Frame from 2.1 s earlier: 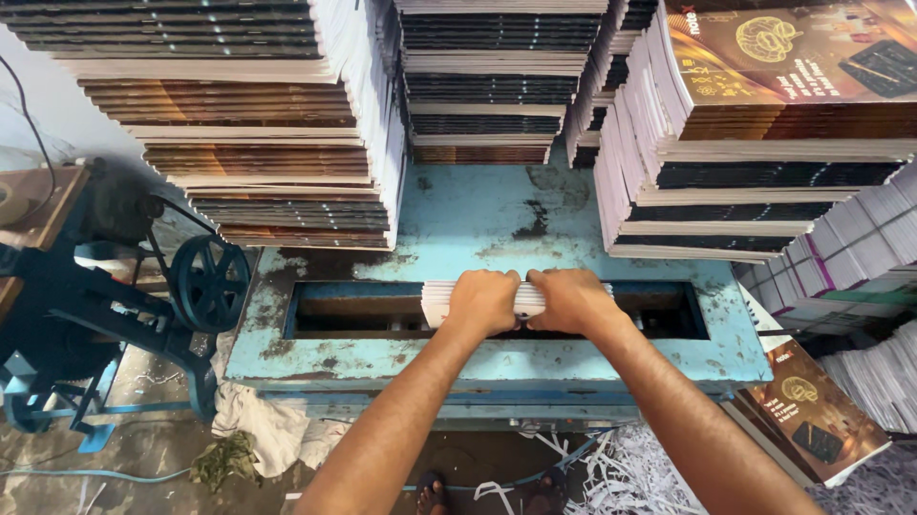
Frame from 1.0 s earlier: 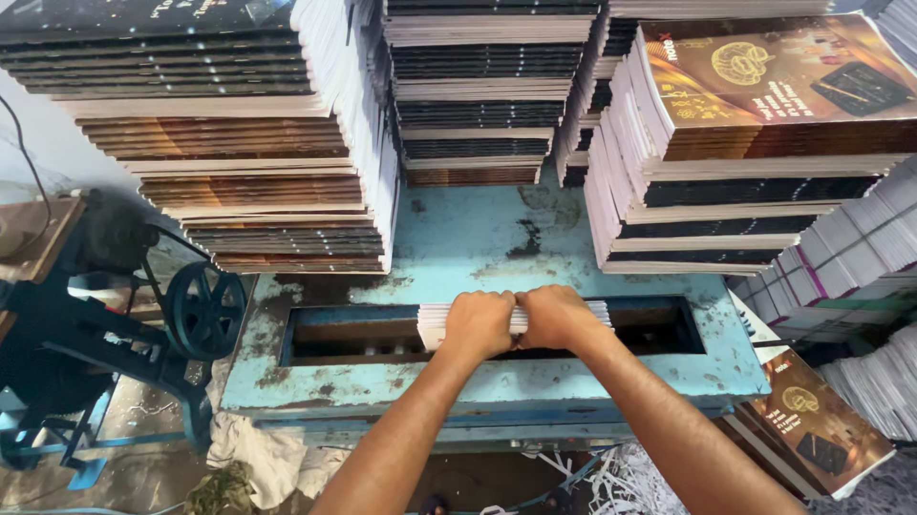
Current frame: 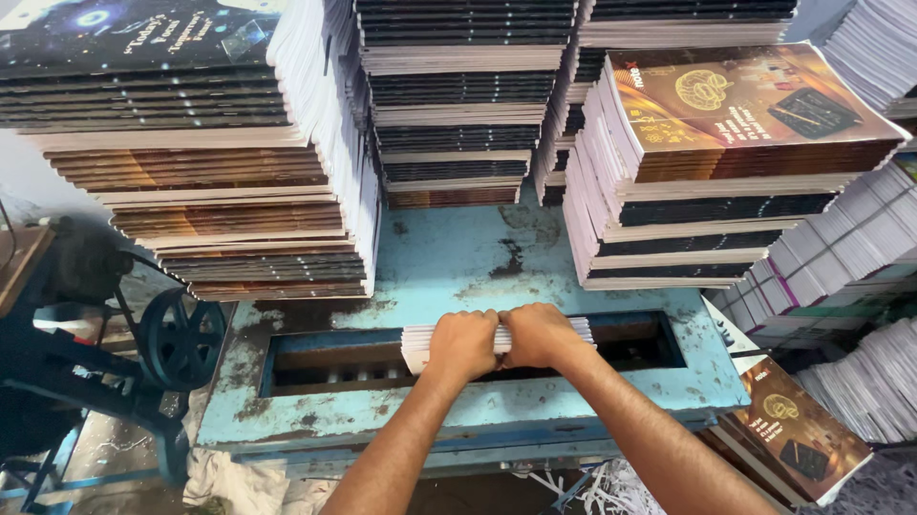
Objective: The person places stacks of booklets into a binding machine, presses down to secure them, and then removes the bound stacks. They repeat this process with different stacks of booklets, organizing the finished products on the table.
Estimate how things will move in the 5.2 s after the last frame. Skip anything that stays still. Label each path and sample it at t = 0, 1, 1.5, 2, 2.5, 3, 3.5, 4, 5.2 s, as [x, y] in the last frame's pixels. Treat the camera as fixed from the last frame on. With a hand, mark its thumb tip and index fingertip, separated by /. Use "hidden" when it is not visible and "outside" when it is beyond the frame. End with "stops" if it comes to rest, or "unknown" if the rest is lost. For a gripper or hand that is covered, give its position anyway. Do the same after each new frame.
bundle of blue-and-white face-cover booklets: [499, 342] [498, 342] [495, 338] [495, 340] [495, 341] [492, 345] [500, 314] [587, 185] [770, 73]
left hand: [494, 355]/[488, 330] [498, 361]/[490, 330] [484, 364]/[480, 329] [483, 366]/[478, 330] [483, 364]/[479, 330] [481, 361]/[478, 327] [396, 276]/[377, 262] [425, 292]/[427, 290] [437, 325]/[435, 319]
right hand: [502, 368]/[507, 329] [504, 367]/[506, 329] [509, 365]/[505, 330] [507, 366]/[507, 332] [508, 366]/[505, 330] [508, 364]/[484, 302] [533, 339]/[527, 287] [643, 228]/[641, 187] [783, 55]/[768, 69]

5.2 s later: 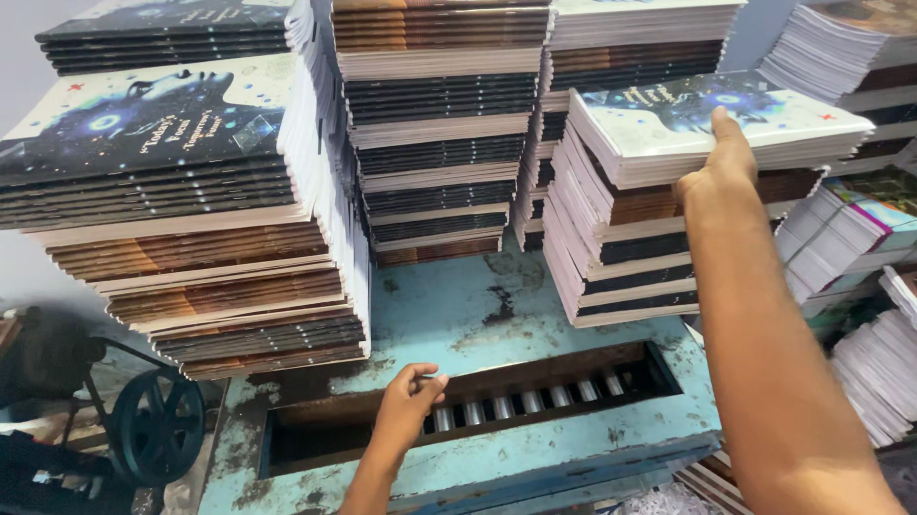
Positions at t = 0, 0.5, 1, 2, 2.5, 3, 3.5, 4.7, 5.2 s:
bundle of blue-and-white face-cover booklets: [716, 126] [723, 126] [683, 134] [668, 141] stops
bundle of blue-and-white face-cover booklets: [155, 132] [155, 132] [155, 132] [156, 140] [152, 142] [193, 154] [238, 171] [526, 365] [540, 381]
left hand: [444, 377]/[439, 370] [442, 377]/[434, 367] [394, 360]/[389, 349] [25, 248]/[17, 214] outside outside [30, 233]/[85, 244] [443, 424]/[434, 382] [450, 411]/[453, 389]
right hand: [723, 108]/[711, 119] [752, 124]/[727, 144] [712, 92]/[711, 153] [260, 140]/[292, 145] [267, 128]/[297, 142] [302, 125]/[307, 147] [362, 161]/[354, 154] [587, 382]/[582, 345] [606, 384]/[597, 340]

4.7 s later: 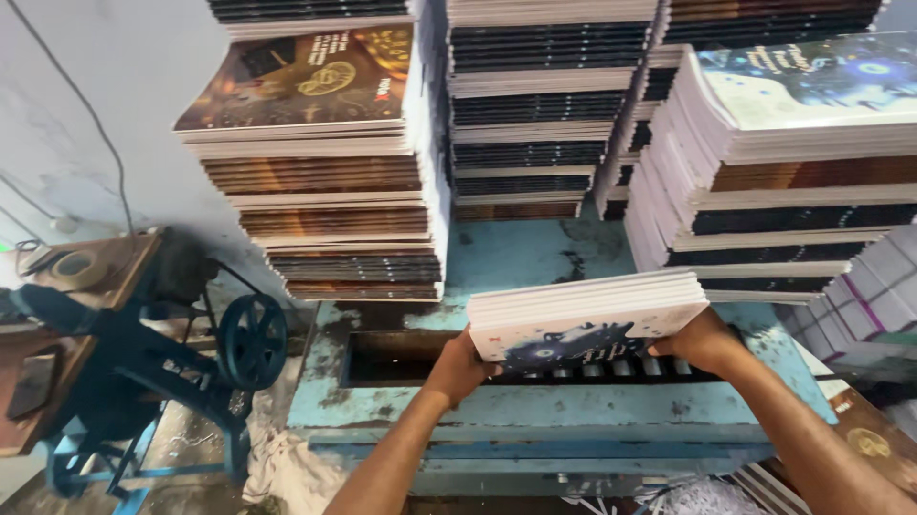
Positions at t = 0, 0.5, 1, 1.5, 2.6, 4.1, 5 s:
bundle of blue-and-white face-cover booklets: [587, 326] [599, 347] [604, 343] [586, 344] [572, 340] [573, 340] [563, 347]
left hand: [499, 369]/[494, 330] [507, 361]/[511, 341] [582, 345]/[557, 291] [575, 347]/[572, 324] [557, 347]/[552, 325] [559, 349]/[552, 326] [557, 361]/[552, 330]
right hand: [651, 352]/[650, 314] [670, 358]/[666, 313] [673, 345]/[663, 308] [660, 342]/[653, 319] [632, 481]/[630, 482] [565, 469]/[558, 470] [635, 358]/[614, 324]

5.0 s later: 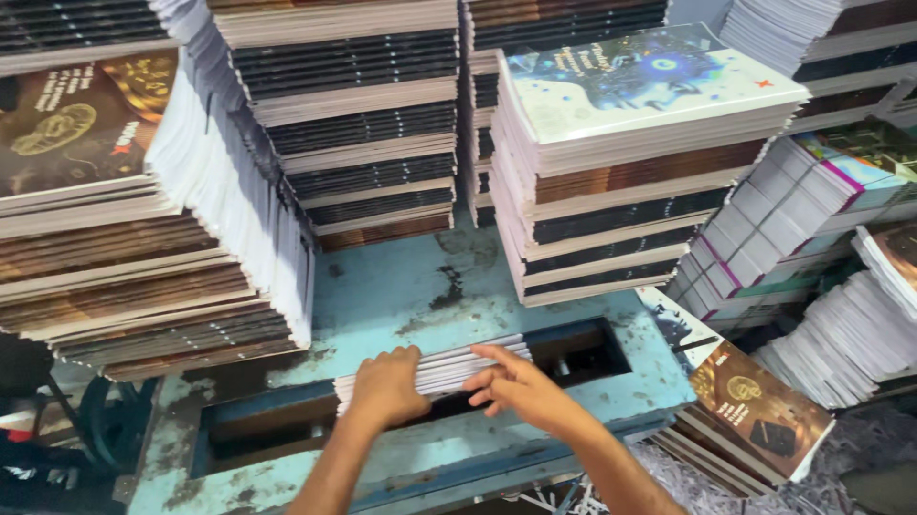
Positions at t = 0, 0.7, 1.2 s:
left hand: [421, 400]/[412, 367] [508, 221]/[514, 222] [505, 220]/[507, 221]
right hand: [492, 386]/[474, 349] [676, 268]/[656, 250] [721, 222]/[703, 223]

